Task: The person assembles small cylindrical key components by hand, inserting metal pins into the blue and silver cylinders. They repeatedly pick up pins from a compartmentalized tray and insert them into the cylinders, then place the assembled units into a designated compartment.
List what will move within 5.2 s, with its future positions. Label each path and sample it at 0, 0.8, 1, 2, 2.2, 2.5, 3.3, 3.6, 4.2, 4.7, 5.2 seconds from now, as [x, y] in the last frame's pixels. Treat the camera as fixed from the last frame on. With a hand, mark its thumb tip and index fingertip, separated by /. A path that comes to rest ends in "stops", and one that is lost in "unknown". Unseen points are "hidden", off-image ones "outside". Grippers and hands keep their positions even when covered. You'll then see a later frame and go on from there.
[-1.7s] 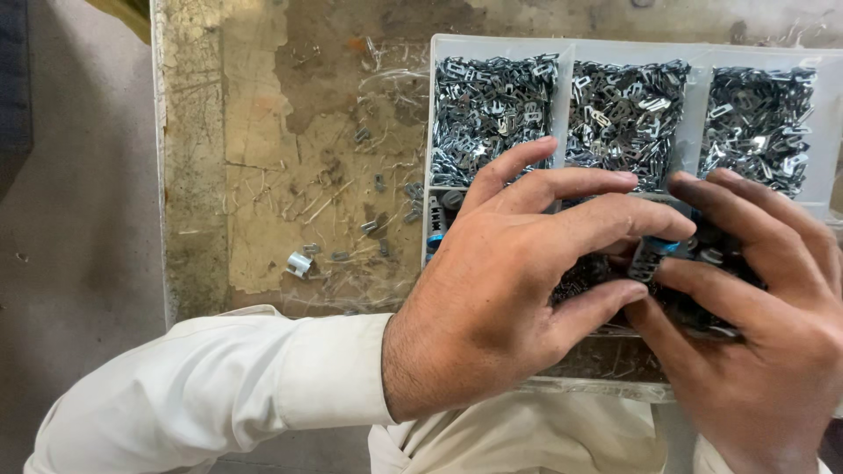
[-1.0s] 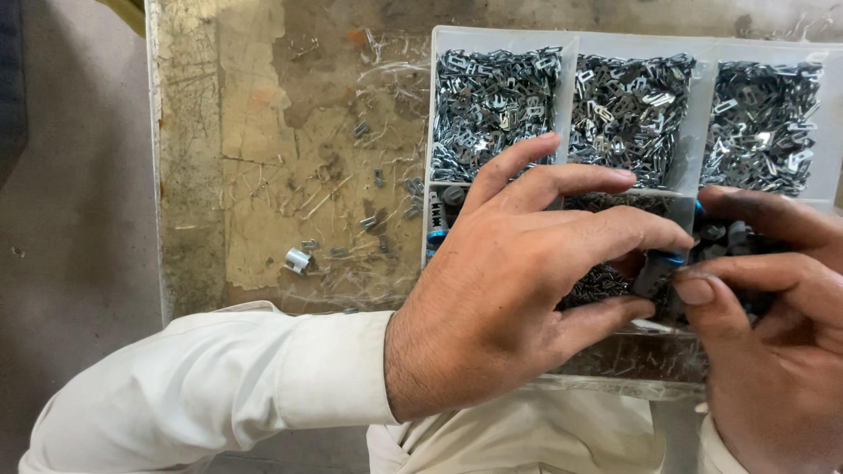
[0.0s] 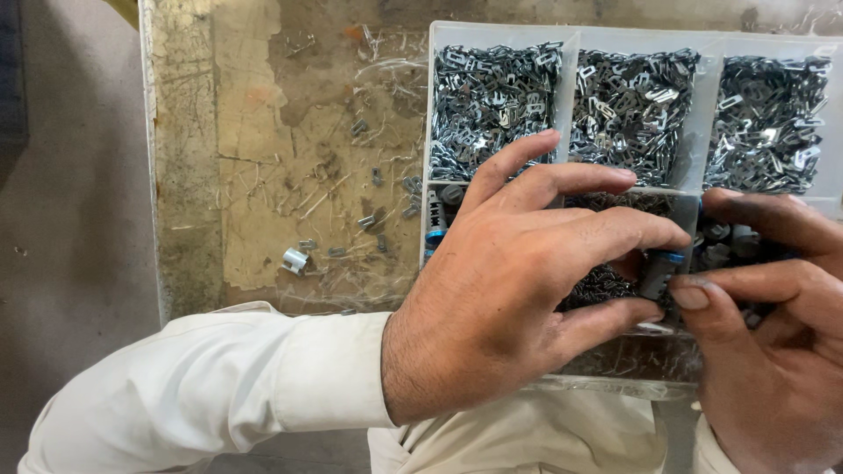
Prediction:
grey lock cylinder with blue cap: [659, 274] [639, 261] [651, 315] [591, 447] [603, 452] [606, 450] [610, 434] [597, 423] [609, 425] [600, 416] [620, 424]
black-headed keys on a ring: hidden hidden hidden outside outside [830, 298] [762, 288] [775, 290] stops
left hand: [642, 328]/[676, 243] [622, 286]/[670, 213] [600, 353]/[643, 307] outside/[587, 421] outside/[600, 424] outside/[606, 423] [618, 468]/[609, 406] [601, 457]/[596, 396] [615, 460]/[605, 397] [611, 452]/[598, 388] [621, 458]/[619, 391]
right hand: [680, 277]/[694, 285] [684, 270]/[672, 264] outside outside outside [812, 304]/outside [816, 322]/outside [796, 363]/[826, 345] [742, 367]/[778, 346] [732, 386]/[756, 374] [647, 423]/[660, 409]

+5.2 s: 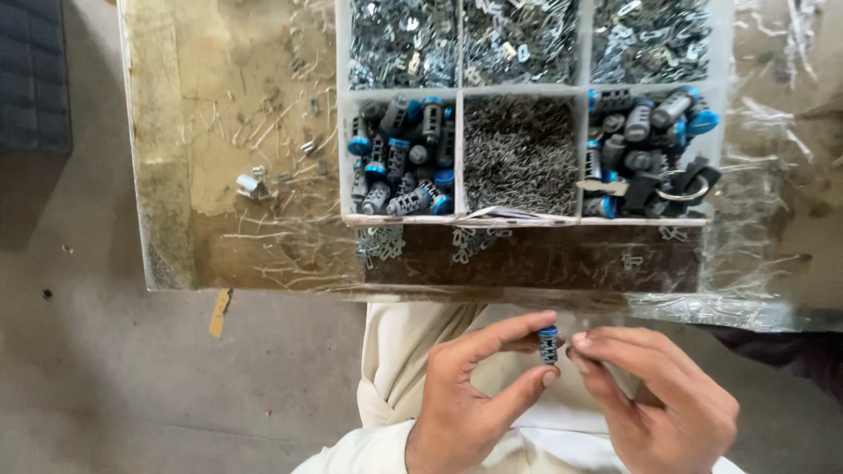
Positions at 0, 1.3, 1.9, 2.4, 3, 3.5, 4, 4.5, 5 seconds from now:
grey lock cylinder with blue cap: [548, 345] [556, 351] [538, 339] [529, 342] [409, 321] [412, 315] [453, 322] [466, 330] [417, 313]
left hand: [549, 377]/[547, 315] [558, 385]/[558, 322] [543, 370]/[538, 312] [532, 372]/[529, 311] [421, 347]/[405, 293] [421, 341]/[409, 288] [465, 352]/[451, 295] [472, 359]/[461, 296] [427, 337]/[411, 284]
right hand: [579, 348]/[587, 331] [671, 298]/[686, 281] [573, 341]/[584, 325] [552, 345]/[556, 324] [433, 300]/[402, 263] [445, 290]/[430, 256] [478, 331]/[477, 306] [486, 338]/[484, 319] [443, 302]/[424, 271]

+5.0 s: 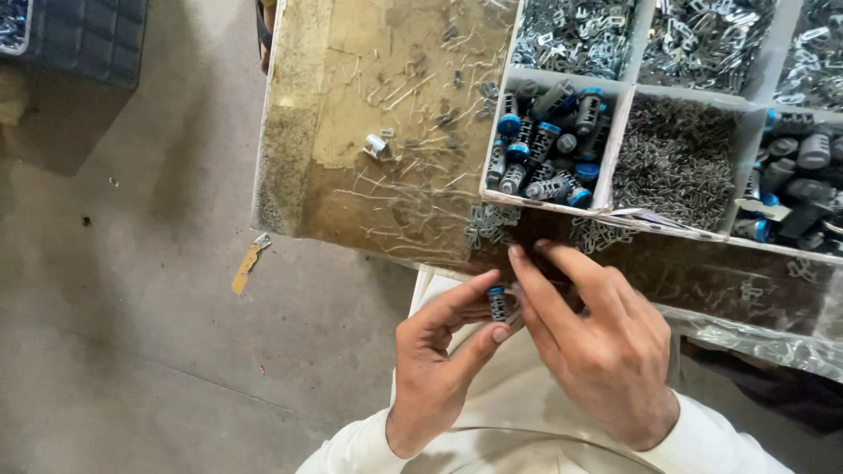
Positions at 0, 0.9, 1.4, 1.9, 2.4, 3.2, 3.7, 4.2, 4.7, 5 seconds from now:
grey lock cylinder with blue cap: [497, 304] [539, 324] [501, 303] [541, 327] [569, 338] [585, 345] [609, 353] stops
left hand: [504, 331]/[494, 274] [545, 357]/[539, 291] [509, 331]/[499, 275] [549, 359]/[541, 297] [574, 370]/[570, 303] [591, 379]/[582, 317] [610, 388]/[608, 326] [607, 385]/[607, 318] [605, 387]/[611, 318] [595, 373]/[616, 332]
right hand: [533, 298]/[527, 262] [556, 330]/[568, 316] [534, 293]/[529, 253] [563, 337]/[573, 314] [581, 355]/[590, 337] [745, 323]/[761, 304] [631, 364]/[654, 349] [618, 375]/[632, 361] [631, 366]/[637, 346] [623, 366]/[638, 339]

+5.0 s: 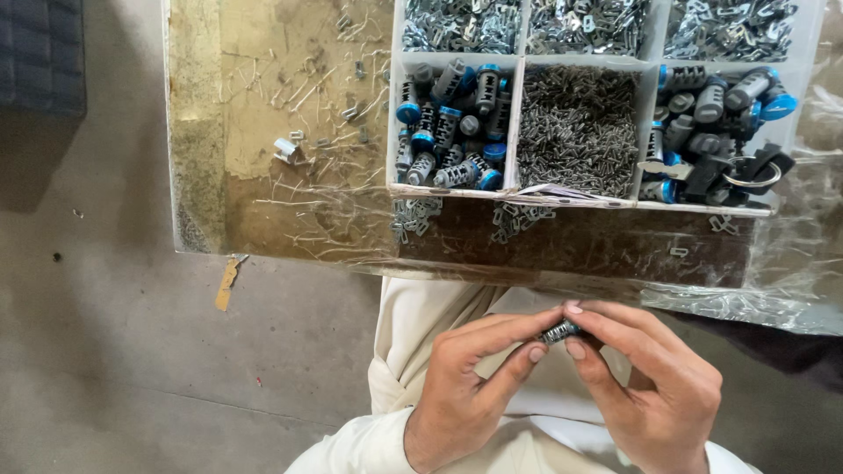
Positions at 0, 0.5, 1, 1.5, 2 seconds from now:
grey lock cylinder with blue cap: [556, 332] [552, 352] [543, 344] [551, 347] [533, 369]
black-headed keys on a ring: [722, 176] [722, 176] [643, 348] [639, 347] [577, 374]
left hand: [541, 351]/[557, 309] [549, 372]/[550, 336] [541, 364]/[541, 331] [548, 367]/[553, 332] [535, 350]/[519, 298]
right hand: [574, 341]/[585, 312] [741, 245]/[783, 201] [662, 331]/[652, 308] [626, 339]/[621, 313] [546, 392]/[538, 352]

